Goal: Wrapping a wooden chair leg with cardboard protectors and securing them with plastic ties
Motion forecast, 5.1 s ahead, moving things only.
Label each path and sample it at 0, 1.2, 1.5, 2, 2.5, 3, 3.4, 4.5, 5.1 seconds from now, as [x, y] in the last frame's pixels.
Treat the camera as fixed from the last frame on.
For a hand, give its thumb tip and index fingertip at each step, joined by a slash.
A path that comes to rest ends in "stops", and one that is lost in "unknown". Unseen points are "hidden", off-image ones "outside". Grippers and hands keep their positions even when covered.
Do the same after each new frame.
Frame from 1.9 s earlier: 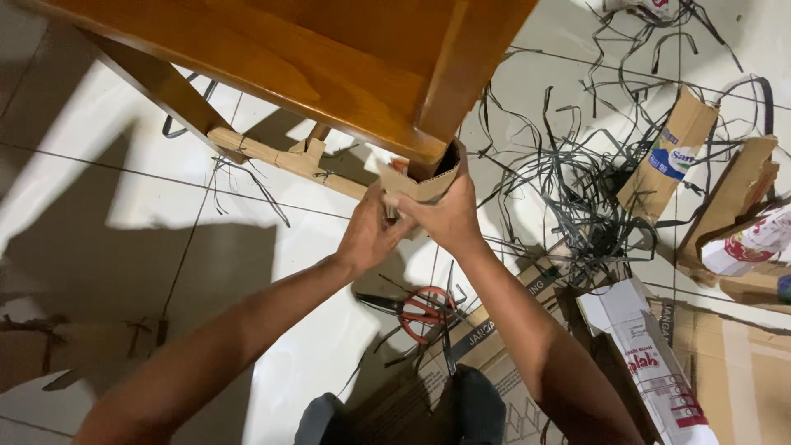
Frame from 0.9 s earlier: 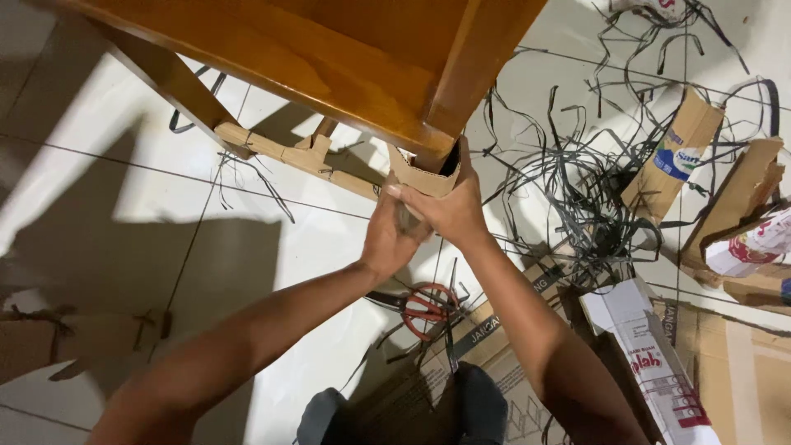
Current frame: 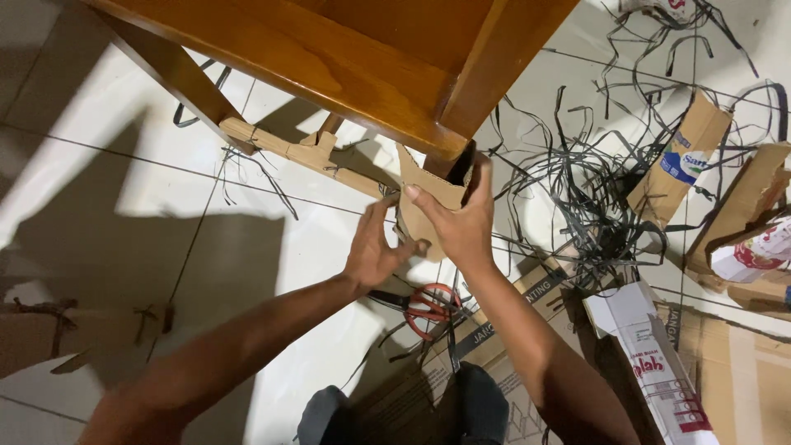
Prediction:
folded brown cardboard sleeve: [428, 198] [431, 272] [481, 213] [420, 189] [433, 194] [435, 187] [434, 188] [437, 183] [432, 182]
left hand: [428, 248]/[401, 197] [450, 234]/[453, 227] [395, 202]/[423, 198] [378, 200]/[380, 172] [403, 176]/[410, 159] [405, 178]/[409, 168] [428, 187]/[428, 165] [448, 177]/[433, 158] [433, 179]/[419, 168]
right hand: [406, 191]/[455, 153] [474, 227]/[472, 238] [523, 190]/[503, 200] [490, 165]/[482, 161] [463, 150]/[458, 150] [398, 193]/[424, 149] [415, 212]/[428, 147] [407, 190]/[453, 130] [405, 193]/[432, 143]

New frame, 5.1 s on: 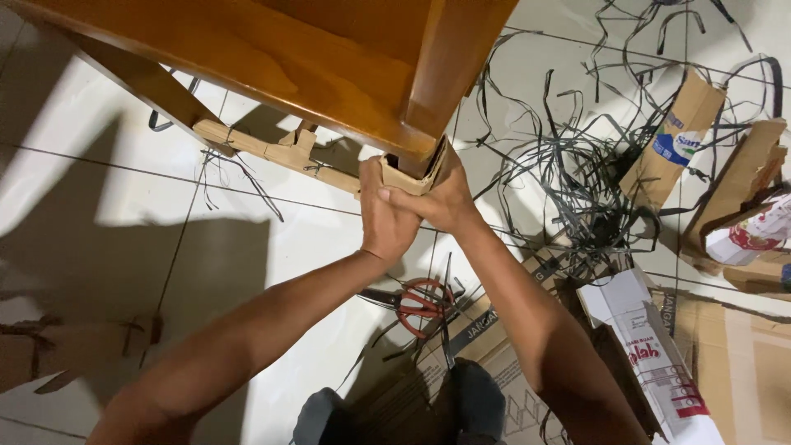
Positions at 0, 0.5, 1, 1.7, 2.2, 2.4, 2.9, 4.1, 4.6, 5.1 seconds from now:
folded brown cardboard sleeve: [409, 180] [408, 180] [397, 180] [361, 196] stops
black plastic tie strip: [444, 318] [444, 318] [444, 318] [444, 318] [444, 318] [444, 318] [444, 318] [490, 295] [489, 305] [528, 233]
left hand: [410, 177]/[396, 166] [395, 151]/[398, 124] [371, 148]/[385, 129] [335, 165]/[355, 151] [345, 172]/[365, 161] [352, 173]/[371, 163] [389, 228]/[377, 182] stops
right hand: [381, 194]/[406, 140] [383, 193]/[405, 146] [378, 192]/[393, 147] [335, 212]/[373, 145] [334, 215]/[375, 147] [338, 214]/[372, 153] [397, 222]/[403, 188] [494, 249]/[497, 240] [485, 279]/[503, 276] [532, 237]/[524, 240]

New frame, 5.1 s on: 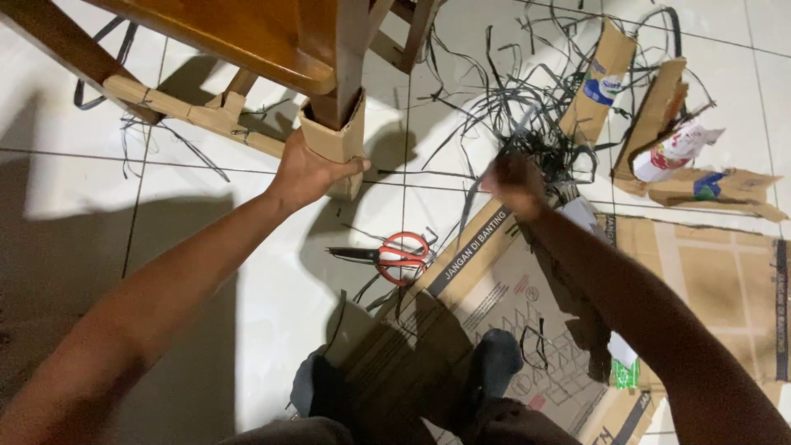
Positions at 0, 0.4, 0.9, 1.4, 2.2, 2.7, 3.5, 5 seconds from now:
black plastic tie strip: [488, 173] [502, 112] [371, 108] [385, 124] [371, 138] hidden hidden [343, 165]
left hand: [368, 163]/[347, 130] [366, 165]/[344, 133] [372, 165]/[342, 120] [371, 166]/[348, 133] [369, 170]/[340, 128] [371, 167]/[343, 121] [349, 180]/[322, 121] [329, 173]/[345, 175]
right hand: [493, 174]/[486, 179] [516, 116]/[509, 123] [375, 115]/[372, 116] [407, 128]/[408, 141] [372, 130]/[371, 138] [381, 113]/[367, 108] [348, 169]/[335, 139] [370, 174]/[354, 173]

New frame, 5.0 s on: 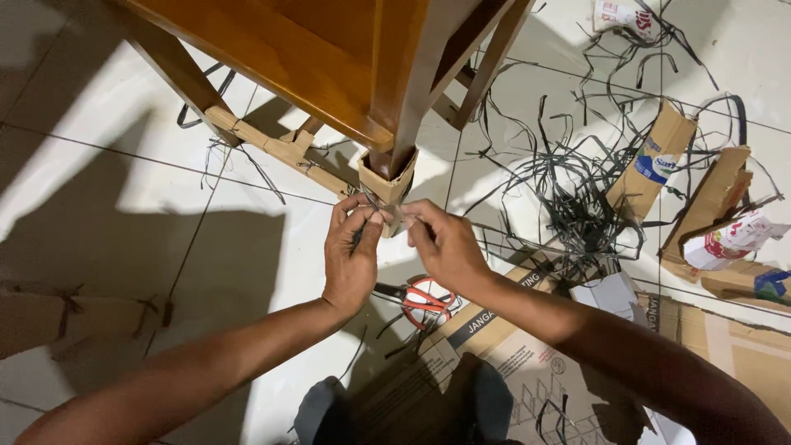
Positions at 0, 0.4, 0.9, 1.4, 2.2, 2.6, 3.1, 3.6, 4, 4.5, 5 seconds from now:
left hand: [375, 216]/[388, 220] [375, 217]/[389, 229] [388, 221]/[395, 230] [386, 226]/[392, 226] [378, 227]/[385, 224] [383, 216]/[386, 212] [382, 211]/[382, 215] [392, 213]/[389, 220] [383, 212]/[384, 220] [388, 218]/[388, 226] [397, 232]/[396, 237]
right hand: [411, 222]/[397, 219] [400, 243]/[388, 240] [393, 265]/[383, 262] [394, 213]/[386, 206] [384, 210]/[383, 218] [400, 218]/[405, 233] [414, 241]/[429, 242] [420, 246]/[433, 245] [392, 219]/[400, 212] [409, 208]/[398, 206] [412, 213]/[403, 213]

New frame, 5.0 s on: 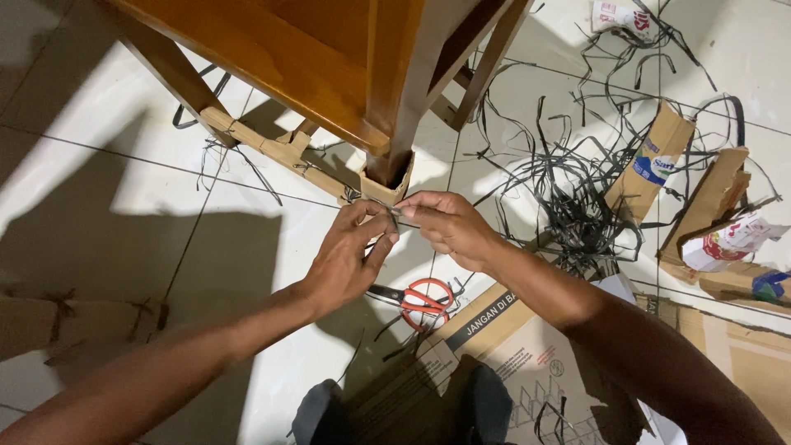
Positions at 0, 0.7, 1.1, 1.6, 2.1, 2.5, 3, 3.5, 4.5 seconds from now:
black plastic tie strip: [393, 213] [376, 211] [378, 208] [385, 205] [384, 208] [381, 210] [379, 210] [378, 209] [386, 205]
left hand: [393, 234]/[392, 239] [355, 198]/[363, 220] [363, 188]/[375, 213] [377, 217]/[380, 213] [396, 224]/[386, 218] [389, 222]/[384, 221] [382, 233]/[378, 228] [361, 206]/[370, 227] [368, 219]/[349, 234]
right hand: [408, 214]/[399, 214] [394, 217]/[393, 225] [398, 212]/[395, 230] [393, 216]/[394, 229] [393, 216]/[396, 233] [394, 219]/[396, 235] [395, 215]/[398, 233] [394, 215]/[395, 230] [417, 198]/[423, 206]

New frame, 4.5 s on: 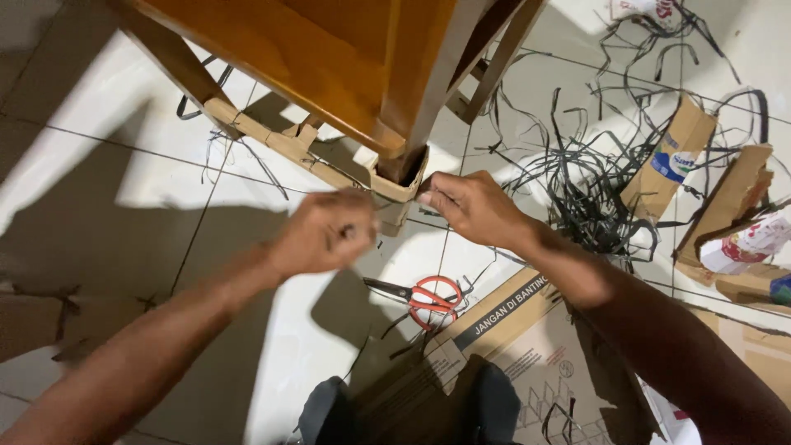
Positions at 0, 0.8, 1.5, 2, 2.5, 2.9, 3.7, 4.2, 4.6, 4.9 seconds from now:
left hand: [377, 219]/[357, 235] [389, 255]/[363, 264] [386, 205]/[358, 223] [368, 211]/[357, 218] [369, 205]/[359, 208] [388, 249]/[361, 257] [372, 212]/[367, 197] [379, 218]/[379, 230] [385, 218]/[383, 226] [386, 218]/[384, 226]
right hand: [427, 195]/[434, 204] [422, 195]/[420, 203] [426, 213]/[424, 221] [402, 199]/[412, 224] [432, 179]/[443, 209] [416, 196]/[423, 187] [409, 204]/[405, 204] [413, 207]/[411, 207] [417, 212]/[414, 208] [412, 216]/[406, 209]

